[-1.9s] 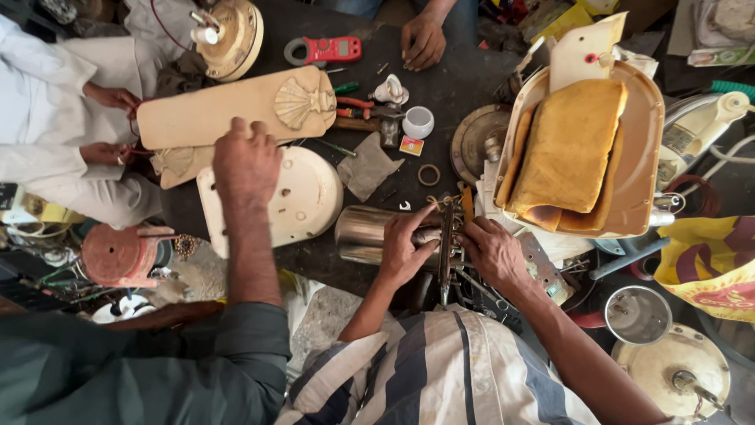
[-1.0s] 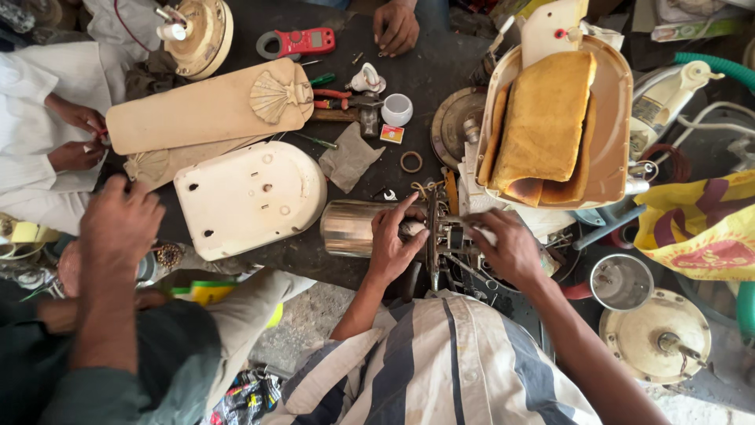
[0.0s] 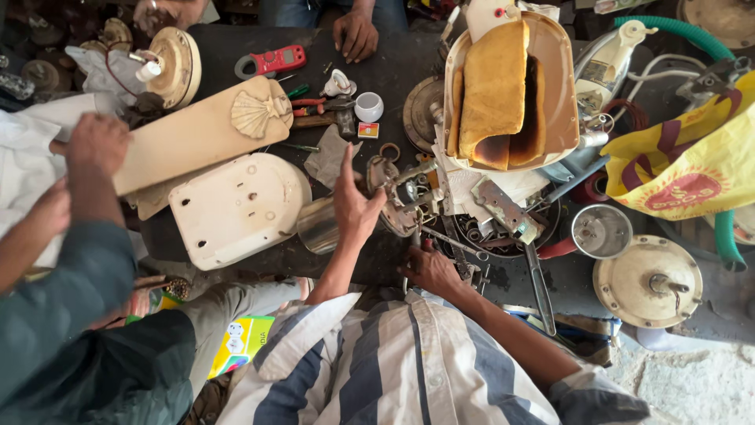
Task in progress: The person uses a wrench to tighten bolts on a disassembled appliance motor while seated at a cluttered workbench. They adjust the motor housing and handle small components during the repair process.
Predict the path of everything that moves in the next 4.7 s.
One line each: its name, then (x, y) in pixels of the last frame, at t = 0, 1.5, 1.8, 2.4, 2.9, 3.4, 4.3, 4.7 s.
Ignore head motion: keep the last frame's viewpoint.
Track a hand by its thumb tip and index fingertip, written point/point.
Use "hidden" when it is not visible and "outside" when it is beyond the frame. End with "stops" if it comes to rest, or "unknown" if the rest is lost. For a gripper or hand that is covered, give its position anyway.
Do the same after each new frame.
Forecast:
steel cylindrical motor housing with wired flange: (348, 216) (356, 218) (354, 220) (354, 225) (354, 226) (353, 228) stops
hammer with long dark handle: hidden (495, 313) (497, 260) (453, 219) (448, 211) (460, 227) (483, 266) (505, 248)
left hand: (387, 190)/(351, 146) (415, 216)/(389, 165) (409, 218)/(380, 164) (413, 224)/(377, 168) (410, 223)/(376, 170) (377, 204)/(359, 169) (392, 203)/(366, 162) (408, 244)/(381, 175)
right hand: (401, 270)/(409, 259) (506, 358)/(513, 332) (485, 299)/(496, 279) (468, 252)/(475, 223) (464, 246)/(470, 218) (461, 268)/(480, 232) (490, 299)/(502, 270) (503, 285)/(522, 258)

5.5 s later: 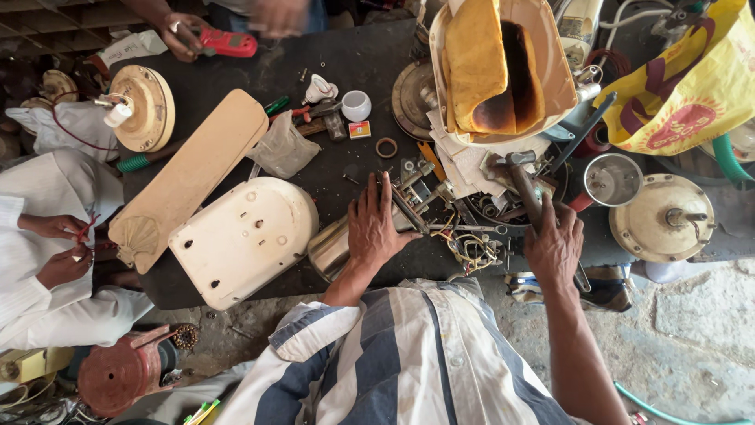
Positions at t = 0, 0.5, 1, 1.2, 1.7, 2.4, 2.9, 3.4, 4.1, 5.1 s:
steel cylindrical motor housing with wired flange: (354, 234) (355, 235) (355, 234) (353, 232) (353, 232) (356, 226) (360, 231) (357, 239) (373, 267) (390, 265)
short steel socket wrench: hidden hidden hidden hidden hidden (523, 245) (520, 220) (489, 214) (433, 179) (478, 206)
left hand: (420, 237)/(382, 172) (419, 235)/(380, 171) (415, 234)/(376, 169) (414, 233)/(375, 169) (416, 233)/(377, 169) (418, 228)/(367, 162) (423, 230)/(373, 165) (406, 208)/(366, 174) (433, 261)/(385, 223) (446, 252)/(380, 206)
right hand: (528, 229)/(547, 194) (502, 255)/(503, 239) (474, 267)/(478, 261) (464, 264)/(476, 258) (466, 259)/(466, 251) (532, 251)/(535, 242) (543, 242)/(541, 236) (500, 235)/(494, 229) (442, 190)/(447, 188) (481, 202)/(475, 207)

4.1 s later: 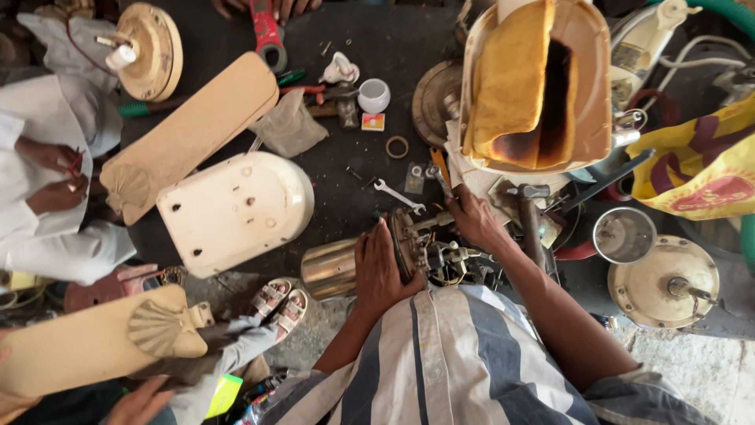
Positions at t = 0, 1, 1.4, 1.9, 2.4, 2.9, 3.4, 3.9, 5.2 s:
steel cylindrical motor housing with wired flange: (360, 262) (378, 262) (377, 262) (379, 258) (381, 253) (382, 269) (377, 271) (375, 257) (390, 261)
short steel socket wrench: (441, 183) (480, 223) (453, 237) (438, 227) (442, 229) hidden hidden hidden hidden
left hand: (421, 268)/(381, 221) (436, 262)/(380, 200) (435, 260)/(384, 189) (438, 255)/(392, 187) (444, 256)/(400, 187) (447, 266)/(410, 198) (446, 275)/(414, 203) (439, 265)/(405, 195) (429, 262)/(418, 193)
right hand: (447, 197)/(454, 194) (483, 220)/(477, 222) (469, 244)/(468, 240) (451, 247)/(450, 243) (460, 243)/(450, 233) (456, 251)/(466, 234) (461, 251)/(455, 232) (474, 246)/(470, 231) (457, 259)/(464, 258)

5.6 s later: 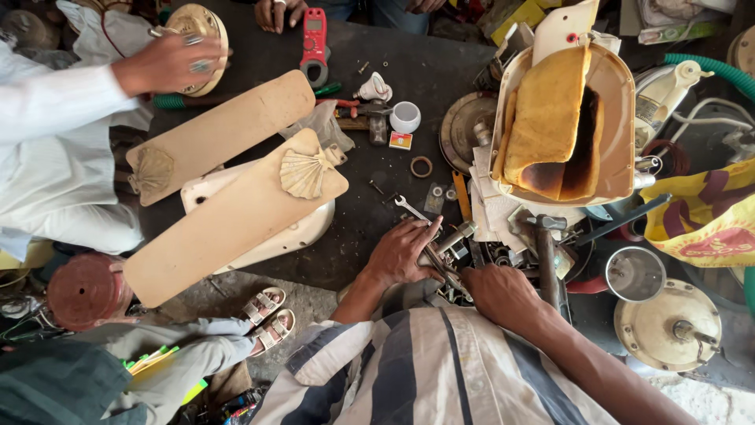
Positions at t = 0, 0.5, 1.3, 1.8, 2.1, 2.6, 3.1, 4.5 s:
steel cylindrical motor housing with wired flange: (395, 274) (398, 273) (404, 276) (390, 274) (392, 270) (393, 264) (386, 260) (393, 243)
short steel socket wrench: hidden (479, 257) (482, 252) (484, 248) (485, 245) (490, 291) (472, 298) (480, 300)
left hand: (442, 284)/(437, 215) (450, 289)/(447, 220) (440, 279)/(431, 214) (436, 281)/(411, 217) (429, 283)/(398, 223) (409, 261)/(387, 204) (410, 262)/(397, 200) (410, 245)/(398, 187)
right hand: (473, 283)/(475, 283) (474, 288)/(477, 289) (462, 281)/(472, 283) (491, 261)/(497, 267) (487, 258)/(494, 264) (491, 310)/(483, 315) (465, 313)/(475, 306) (471, 308)/(478, 312)

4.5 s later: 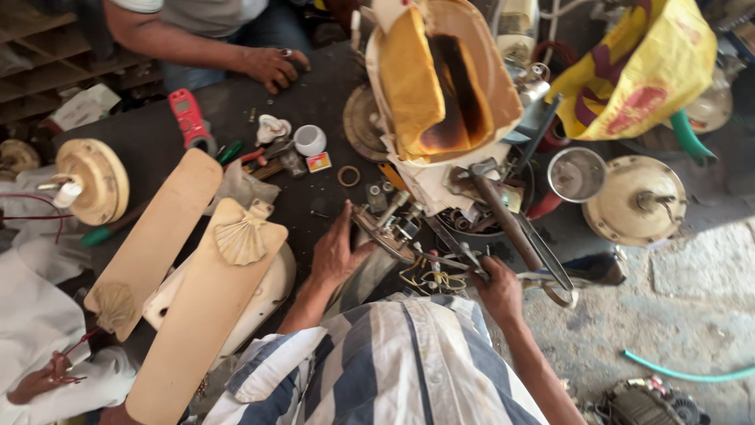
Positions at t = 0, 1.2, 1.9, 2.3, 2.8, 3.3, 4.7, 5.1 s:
small double open-end wrench: (356, 217) (356, 217) (356, 217) (356, 217) (356, 217) (356, 217) (352, 193) (339, 192)
short steel socket wrench: (473, 260) (477, 255) (499, 278) (475, 237) (475, 235) (471, 234) (559, 212) (561, 224)
left hand: (383, 247)/(346, 200) (408, 267)/(397, 202) (360, 214)/(372, 212) (362, 210)/(373, 209) (378, 213)/(384, 212) (372, 213)/(388, 203) (333, 211)/(337, 188) (336, 211)/(331, 190)
right hand: (469, 272)/(477, 271) (471, 268)/(473, 258) (491, 286)/(491, 281) (463, 239)/(471, 232) (463, 245)/(465, 239) (460, 247)/(463, 244) (545, 227)/(563, 210) (554, 231)/(567, 221)

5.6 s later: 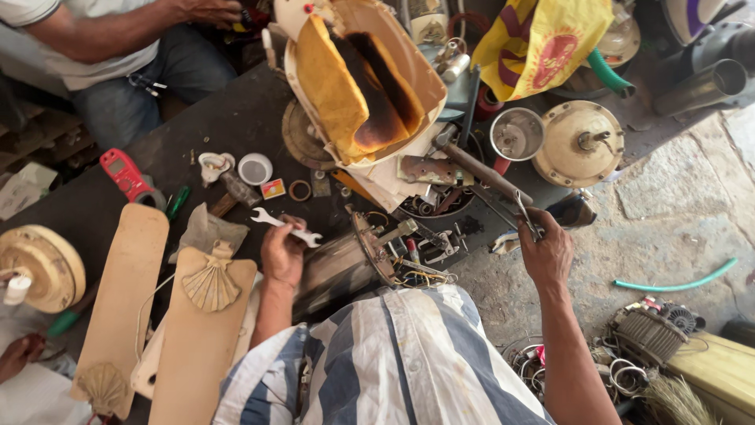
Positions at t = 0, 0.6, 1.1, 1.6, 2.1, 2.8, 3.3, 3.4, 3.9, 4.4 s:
steel cylindrical motor housing with wired flange: (336, 262) (336, 262) (329, 272) (330, 269) (333, 264) (333, 262) (332, 267) (333, 266) (326, 270) (327, 278)
small double open-end wrench: (287, 227) (321, 231) (337, 222) (334, 239) (308, 255) (312, 245) (310, 235) (310, 232) (341, 190) (340, 196)
long steel ring spanner: hidden hidden hidden hidden (425, 267) (428, 273) (473, 278) (490, 262) (486, 226) (483, 214)
short steel socket wrench: (526, 216) (480, 232) (467, 243) (469, 245) (465, 260) (453, 268) (526, 288) (548, 286) (504, 258) (501, 246)
left hand: (287, 224)/(295, 225) (322, 218)/(332, 216) (339, 207)/(348, 213) (346, 229)/(353, 224) (314, 245)/(320, 233) (314, 232)/(315, 222) (316, 225)/(317, 217) (318, 220)/(319, 213) (357, 212)/(320, 190) (368, 243)/(342, 203)
right hand: (520, 218)/(526, 209) (479, 238)/(480, 228) (465, 248)/(466, 236) (466, 250)/(468, 241) (462, 268)/(465, 268) (443, 280)/(440, 277) (519, 297)/(511, 292) (537, 294)/(530, 291) (487, 251)/(486, 248) (485, 241)/(485, 242)

